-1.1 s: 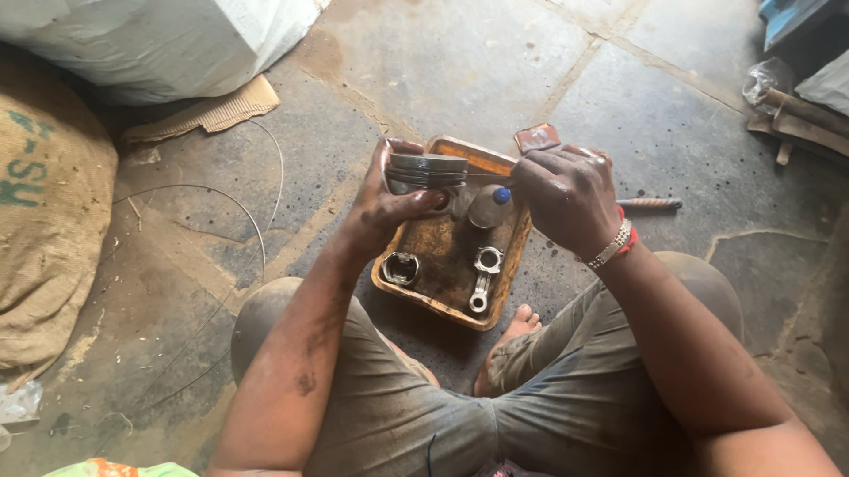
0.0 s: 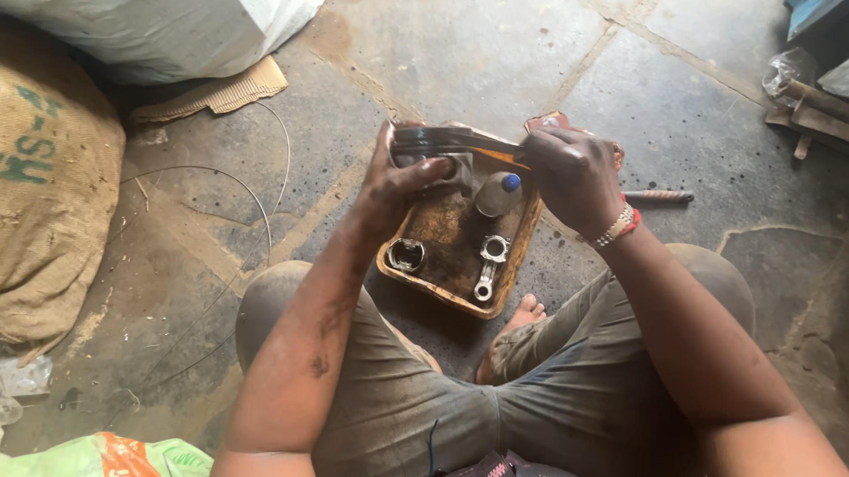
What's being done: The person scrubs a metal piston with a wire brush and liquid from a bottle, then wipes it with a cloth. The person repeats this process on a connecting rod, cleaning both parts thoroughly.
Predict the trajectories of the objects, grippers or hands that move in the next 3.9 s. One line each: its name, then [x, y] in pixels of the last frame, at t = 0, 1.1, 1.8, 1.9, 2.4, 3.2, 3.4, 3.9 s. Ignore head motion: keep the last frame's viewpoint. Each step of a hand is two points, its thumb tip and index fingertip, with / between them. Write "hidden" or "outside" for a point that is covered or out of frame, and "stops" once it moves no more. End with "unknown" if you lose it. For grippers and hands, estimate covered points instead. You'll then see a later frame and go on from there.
large metal piston: [431, 151] [448, 169] [432, 160] [435, 163] [413, 145] [442, 167] [460, 169] [478, 166]
flat dark metal blade: [496, 146] [480, 163] [518, 139] [511, 151] [546, 91] [533, 83] [505, 102] [493, 140]
left hand: [441, 169]/[424, 132] [469, 192]/[434, 140] [425, 177]/[432, 122] [428, 180]/[436, 124] [392, 165]/[413, 103] [411, 170]/[423, 124] [433, 157]/[455, 137] [462, 161]/[439, 128]
right hand: [524, 149]/[527, 162] [494, 162]/[496, 173] [552, 130]/[556, 147] [537, 148]/[542, 164] [569, 95]/[560, 112] [519, 158]/[527, 116] [497, 229]/[514, 115] [464, 192]/[519, 133]

